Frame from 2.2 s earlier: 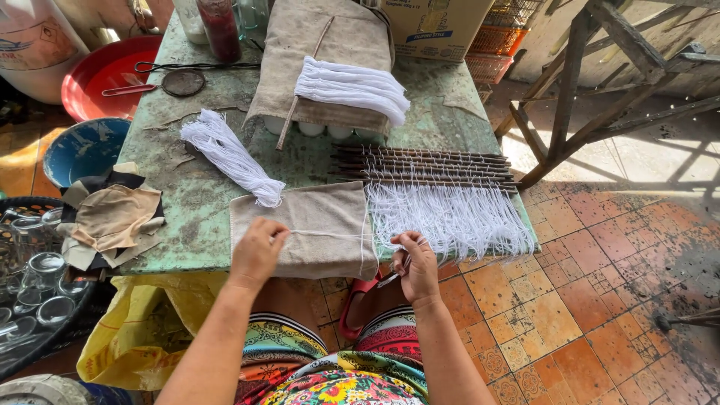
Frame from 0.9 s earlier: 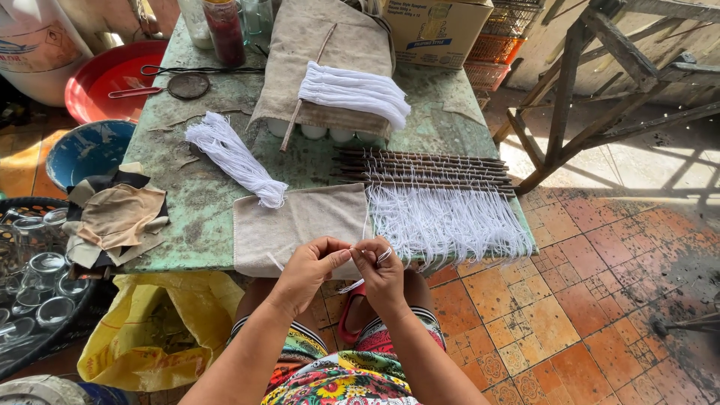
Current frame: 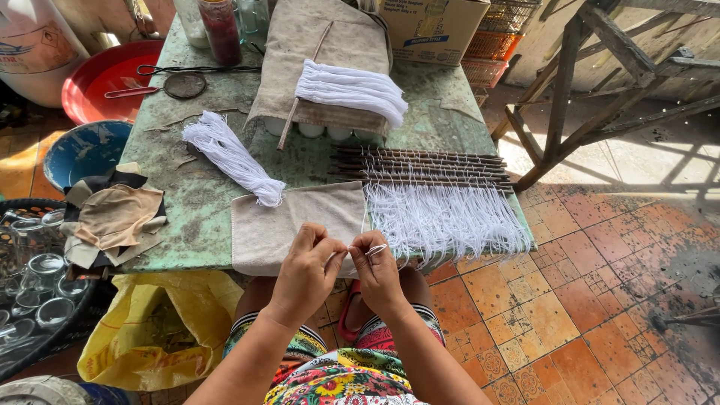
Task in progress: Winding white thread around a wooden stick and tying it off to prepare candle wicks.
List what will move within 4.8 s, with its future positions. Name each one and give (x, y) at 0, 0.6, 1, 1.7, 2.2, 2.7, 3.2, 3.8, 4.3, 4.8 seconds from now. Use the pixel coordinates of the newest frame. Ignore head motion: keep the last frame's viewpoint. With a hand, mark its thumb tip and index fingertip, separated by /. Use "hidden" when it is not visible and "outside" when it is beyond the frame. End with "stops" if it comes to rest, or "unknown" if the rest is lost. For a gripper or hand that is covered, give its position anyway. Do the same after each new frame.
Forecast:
small beige cloth: (297, 223) (297, 223) (297, 223) (297, 223) (337, 282) (340, 274) (338, 278) (322, 275) (305, 321) (273, 304)
small bunch of knotted white wicks: (376, 251) (377, 253) (343, 293) (422, 264) (362, 252) (360, 252) (366, 260) (339, 295) (342, 288) (392, 291)
white thread strand: hidden hidden hidden hidden (295, 216) (192, 195) (186, 220) stops
left hand: (344, 251)/(342, 252) (349, 251)/(349, 252) (350, 249)/(352, 247) (282, 211)/(278, 208) (325, 252)/(324, 251) (144, 192)/(141, 193) (331, 267)/(338, 263) (305, 255)/(300, 251) (309, 312)/(322, 292) (211, 269)/(226, 268)
right hand: (352, 247)/(351, 250) (366, 245)/(364, 254) (349, 288)/(348, 291) (456, 230)/(466, 206) (348, 259)/(338, 239) (342, 260)/(341, 251) (347, 255)/(342, 247) (335, 260)/(344, 260) (311, 322)/(311, 284) (369, 311)/(368, 310)

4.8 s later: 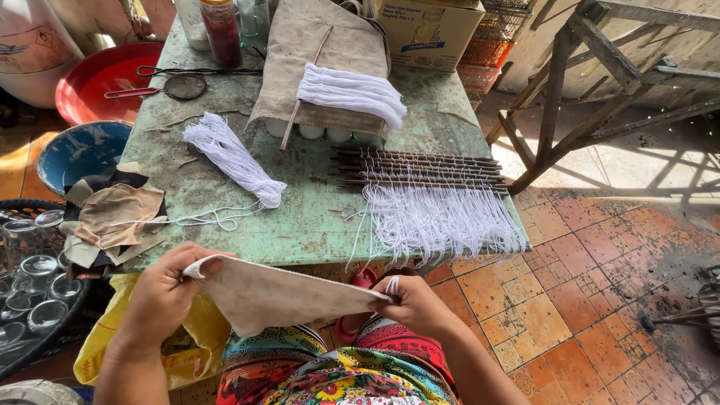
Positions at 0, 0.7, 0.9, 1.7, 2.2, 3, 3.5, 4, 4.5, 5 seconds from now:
small beige cloth: (281, 295) (318, 231) (311, 222) (316, 220) (298, 224) stops
small bunch of knotted white wicks: (393, 287) (375, 208) (333, 239) (339, 230) (325, 224) (334, 231) (339, 229) (341, 227) (328, 278) (325, 265)
white thread strand: (202, 217) (202, 217) (202, 217) (202, 217) (202, 217) (202, 217) (208, 207) (236, 210) (306, 218) (312, 231)
left hand: (216, 264)/(230, 264) (292, 210)/(296, 200) (286, 231)/(284, 223) (242, 171)/(243, 158) (278, 233)/(286, 227) (257, 239)/(244, 226) (224, 208)/(215, 211) unknown
right hand: (370, 306)/(369, 306) (355, 211)/(360, 188) (319, 244)/(309, 237) (273, 243)/(267, 217) (308, 242)/(307, 218) (318, 257)/(325, 227) (323, 257)/(329, 226) (322, 251)/(329, 221) (312, 239)/(308, 221) (315, 221)/(315, 223)

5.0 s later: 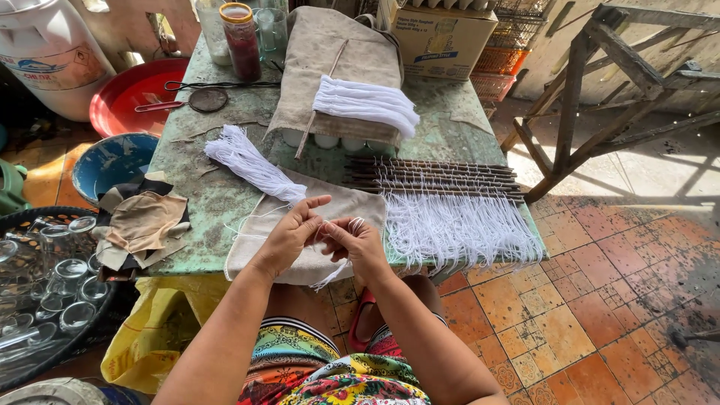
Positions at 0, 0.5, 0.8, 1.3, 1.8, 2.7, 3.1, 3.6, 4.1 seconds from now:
small bunch of knotted white wicks: (338, 268) (364, 286) (396, 282) (388, 291) (399, 259) (431, 240) (388, 249) (363, 293) (386, 239)
white thread strand: (323, 227) (361, 221) (342, 221) (358, 228) (352, 219) (366, 216) (388, 211) (384, 227) (375, 209)
left hand: (319, 214)/(327, 198) (331, 221)/(328, 229) (279, 219)/(279, 221) (346, 258)/(340, 256) (292, 222)/(287, 224) (288, 224)/(285, 224) (372, 241)/(372, 234) (376, 258)/(374, 254) (355, 236)/(355, 236)
right hand: (328, 225)/(328, 227) (387, 231)/(385, 227) (415, 244)/(414, 238) (418, 246)/(415, 241) (375, 263)/(373, 261) (405, 237)/(406, 237) (364, 242)/(363, 239) (358, 245)/(355, 255) (363, 235)/(362, 236)

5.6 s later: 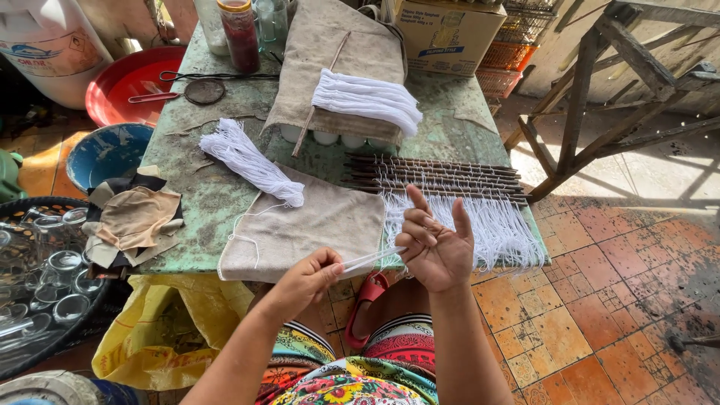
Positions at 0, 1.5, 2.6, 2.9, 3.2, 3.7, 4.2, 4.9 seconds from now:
small bunch of knotted white wicks: (377, 258) (338, 233) (372, 280) (402, 277) (391, 285) (389, 278) (414, 259) (381, 261)
white thread strand: hidden (302, 220) (348, 234) (327, 243) (337, 248) (330, 234) (341, 227) (354, 252)
left hand: (338, 261)/(337, 267) (293, 217)/(292, 215) (308, 233)/(304, 246) (270, 232)/(265, 224) (308, 256)/(303, 254) (288, 221)/(284, 222) (284, 225)/(278, 225) (356, 249)/(356, 250)
right hand: (463, 202)/(407, 188) (309, 238)/(302, 223) (405, 232)/(403, 231) (408, 247)/(404, 244) (413, 245)/(407, 242) (393, 242)/(391, 240) (422, 230)/(422, 232) (353, 250)/(354, 249)

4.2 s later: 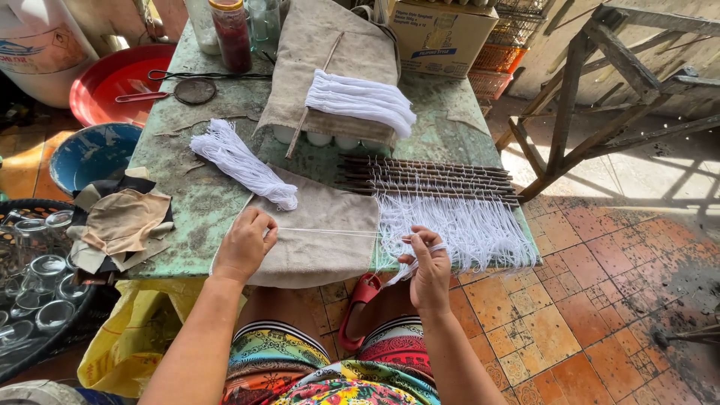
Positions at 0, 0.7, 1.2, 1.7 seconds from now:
small bunch of knotted white wicks: (409, 266) (376, 268) (340, 312) (378, 255)
white thread strand: (335, 233) (349, 259) (345, 256) (353, 251)
left hand: (277, 230)/(272, 231) (351, 256)/(351, 257) stops
right hand: (417, 236)/(417, 238) (348, 257)/(349, 256) (346, 257)/(336, 250) (356, 248)/(357, 250)

